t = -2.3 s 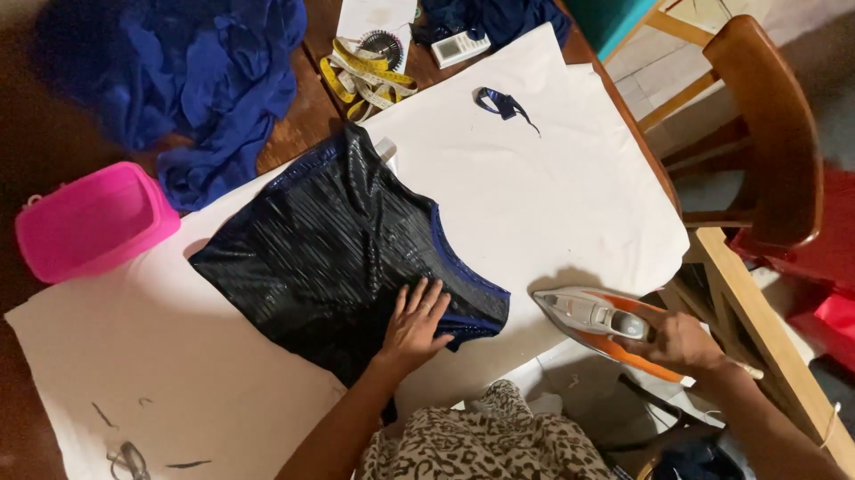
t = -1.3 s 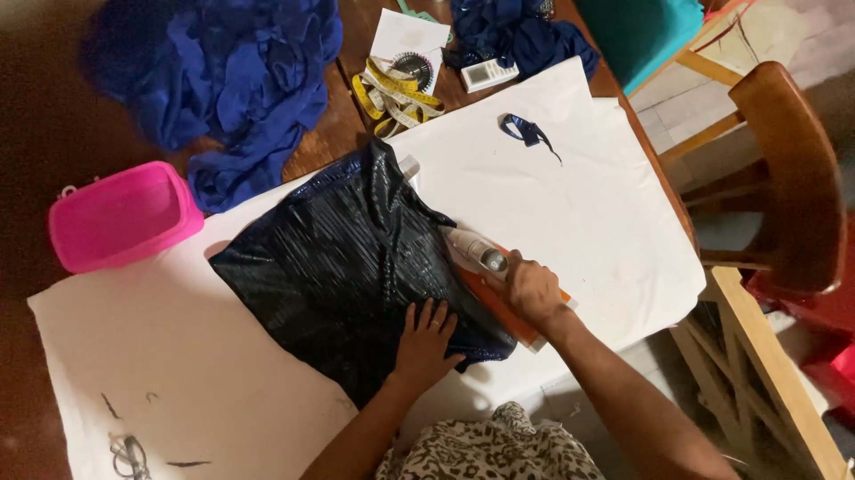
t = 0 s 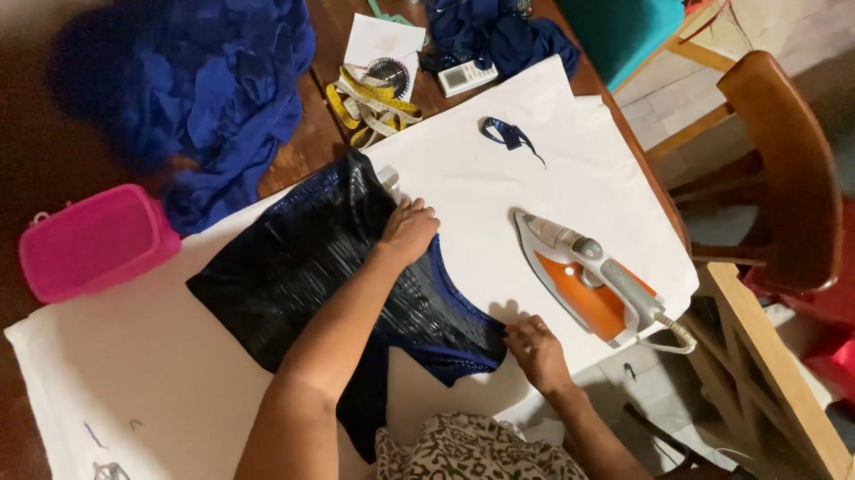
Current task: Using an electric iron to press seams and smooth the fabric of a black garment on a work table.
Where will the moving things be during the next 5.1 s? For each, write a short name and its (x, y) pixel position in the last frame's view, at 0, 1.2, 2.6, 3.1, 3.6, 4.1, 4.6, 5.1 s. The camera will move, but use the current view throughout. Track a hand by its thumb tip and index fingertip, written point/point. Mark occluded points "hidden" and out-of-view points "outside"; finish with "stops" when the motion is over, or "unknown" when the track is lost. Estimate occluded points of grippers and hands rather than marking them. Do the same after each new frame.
shiny black and blue garment: (341, 273) (348, 298) (336, 281) (334, 279) (336, 281) (348, 295) (344, 312) (340, 304)
left hand: (435, 231)/(432, 228) (414, 247)/(398, 244) (410, 271)/(405, 274) (429, 272)/(439, 270) (421, 267)/(428, 262) (406, 272)/(408, 272) (360, 281)/(365, 271) (371, 325)/(383, 313)
right hand: (506, 340)/(505, 332) (489, 338)/(494, 324) (441, 258)/(437, 242) (411, 309)/(416, 303) (425, 352)/(439, 321) (468, 347)/(471, 329) (496, 319)/(489, 302) (494, 321)/(494, 306)

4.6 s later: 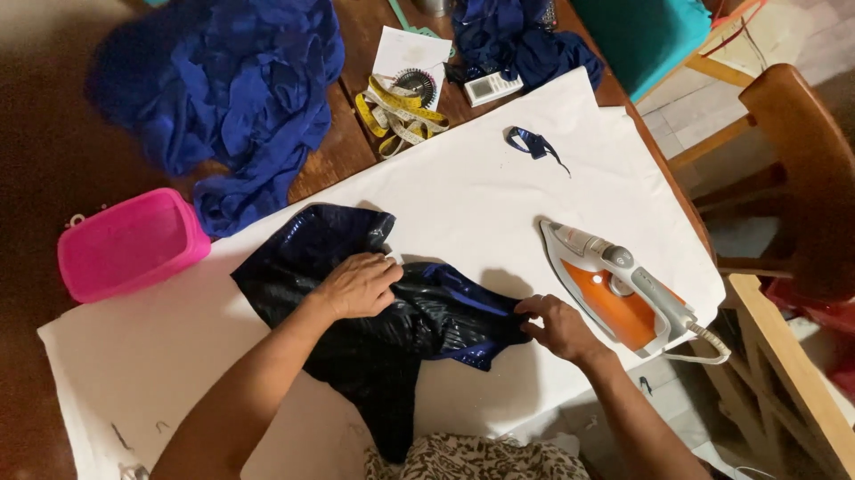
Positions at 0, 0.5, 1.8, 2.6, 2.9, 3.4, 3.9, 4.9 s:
shiny black and blue garment: (374, 317) (368, 309) (368, 308) (361, 344) (294, 300) (246, 253) (370, 303) (376, 299)
left hand: (392, 286)/(396, 277) (399, 331)/(411, 319) (416, 307)/(411, 305) (339, 290)/(341, 277) (231, 243)/(230, 223) (253, 350)/(251, 360) (441, 403)/(439, 393) (436, 281)/(432, 270)
right hand: (526, 327)/(518, 310) (523, 329)/(523, 314) (531, 314)/(522, 302) (532, 298)/(526, 287) (474, 206)/(458, 197) (465, 216)/(436, 217) (541, 330)/(523, 331) (596, 287)/(612, 270)

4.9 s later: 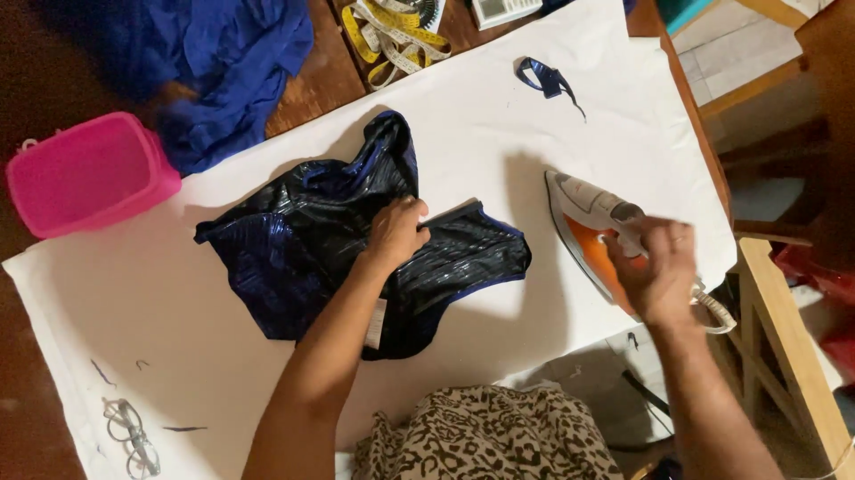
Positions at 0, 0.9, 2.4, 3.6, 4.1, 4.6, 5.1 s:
orange and white electric iron: (608, 233) (608, 233) (608, 233) (608, 233) (608, 233) (618, 252) (601, 306)
shiny black and blue garment: (361, 247) (355, 245) (349, 260) (351, 257) (353, 250) stops
left hand: (426, 230)/(422, 218) (412, 261)/(417, 246) (446, 381)/(436, 352) (440, 359)/(436, 345) (453, 333)/(439, 322) (455, 325)/(448, 304) (428, 364)/(428, 343)
right hand: (600, 246)/(620, 228) (505, 288)/(504, 279) (458, 242)/(466, 228) (520, 261)/(516, 248) (532, 259)/(539, 243) (604, 239)/(632, 228) (598, 323)/(622, 304)

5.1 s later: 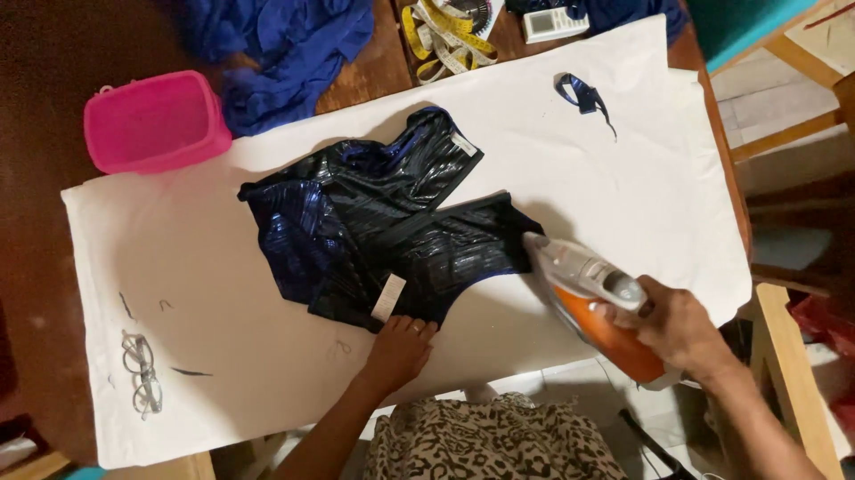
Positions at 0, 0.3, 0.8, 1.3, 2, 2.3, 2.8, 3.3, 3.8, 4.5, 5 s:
orange and white electric iron: (608, 304) (511, 309) (505, 315) (538, 353) (474, 299) (476, 313) (521, 344) (513, 329) (512, 344) (501, 309) (508, 336)
shiny black and blue garment: (381, 227) (381, 227) (381, 227) (379, 227) (375, 222) (379, 222) (384, 218) (390, 216) (390, 215) stops
left hand: (431, 346)/(433, 326) (426, 342)/(429, 327) (418, 345)/(427, 326) (404, 329)/(399, 329) (376, 280)/(372, 284) (383, 284)/(373, 278) (484, 209)/(480, 187) (509, 195)/(505, 195) stops
right hand: (603, 320)/(628, 307) (489, 318)/(523, 312) (465, 324)/(498, 308) (527, 361)/(533, 315) (429, 304)/(457, 290) (442, 324)/(463, 303) (522, 349)/(528, 347) (512, 328)/(520, 337) (513, 347)/(513, 345) (503, 315)/(511, 327) (505, 335)/(514, 348)

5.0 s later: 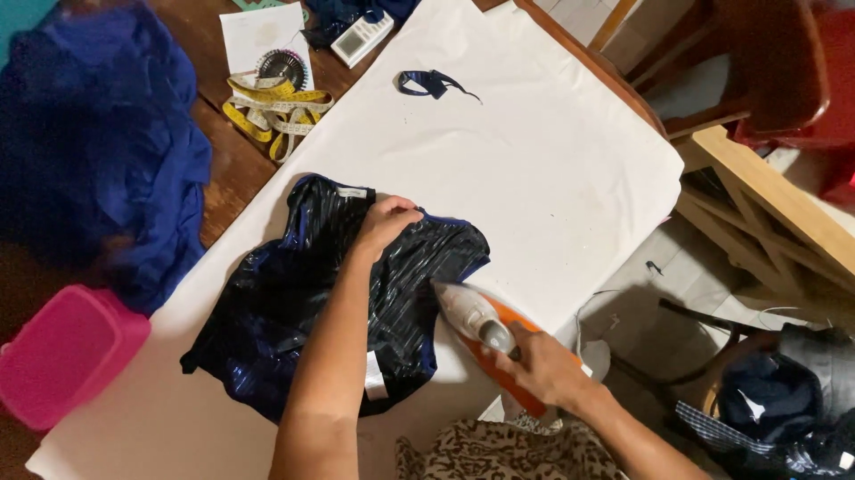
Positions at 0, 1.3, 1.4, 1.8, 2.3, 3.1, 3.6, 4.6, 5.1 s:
orange and white electric iron: (497, 341) (535, 386) (555, 384) (572, 362) (558, 358) (516, 320) (538, 340) (479, 326) (537, 348)
shiny black and blue garment: (331, 293) (330, 306) (329, 309) (329, 314) (327, 310) (329, 310) (332, 307) (332, 307) (324, 313)
left hand: (420, 218)/(417, 213) (388, 280)/(368, 269) (389, 282)/(363, 277) (384, 299)/(360, 267) (410, 327)/(397, 323) (414, 368)/(404, 352) (359, 315)/(336, 306) (341, 320)/(331, 312) (414, 371)/(396, 348)
right hand: (486, 355)/(505, 356) (533, 404)/(522, 356) (547, 398)/(530, 345) (574, 378)/(583, 372) (568, 377)/(569, 357) (516, 335)/(537, 337) (541, 368)/(557, 360) (472, 355)/(484, 343) (533, 376)/(530, 334)

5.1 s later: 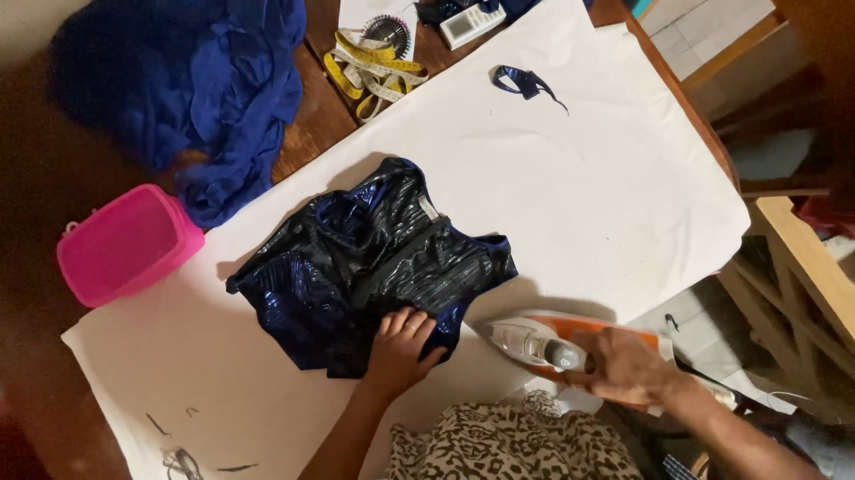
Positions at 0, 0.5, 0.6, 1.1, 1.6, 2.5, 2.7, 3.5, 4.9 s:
orange and white electric iron: (568, 355) (494, 314) (504, 317) (545, 349) (541, 349) (521, 336) (515, 330) (515, 338) (635, 235)
left hand: (442, 346)/(429, 320) (444, 355)/(432, 328) (443, 356)/(432, 328) (442, 355)/(430, 328) (407, 272)/(378, 254) (378, 295)/(368, 289) (377, 297)/(366, 289) (382, 303)/(358, 276) (455, 267)/(464, 239)
right hand: (559, 379)/(562, 340) (490, 333)/(492, 309) (487, 334)/(498, 321) (534, 368)/(537, 334) (541, 359)/(539, 349) (514, 339)/(527, 344) (510, 333)/(519, 340) (511, 342)/(517, 350) (588, 265)/(604, 248)

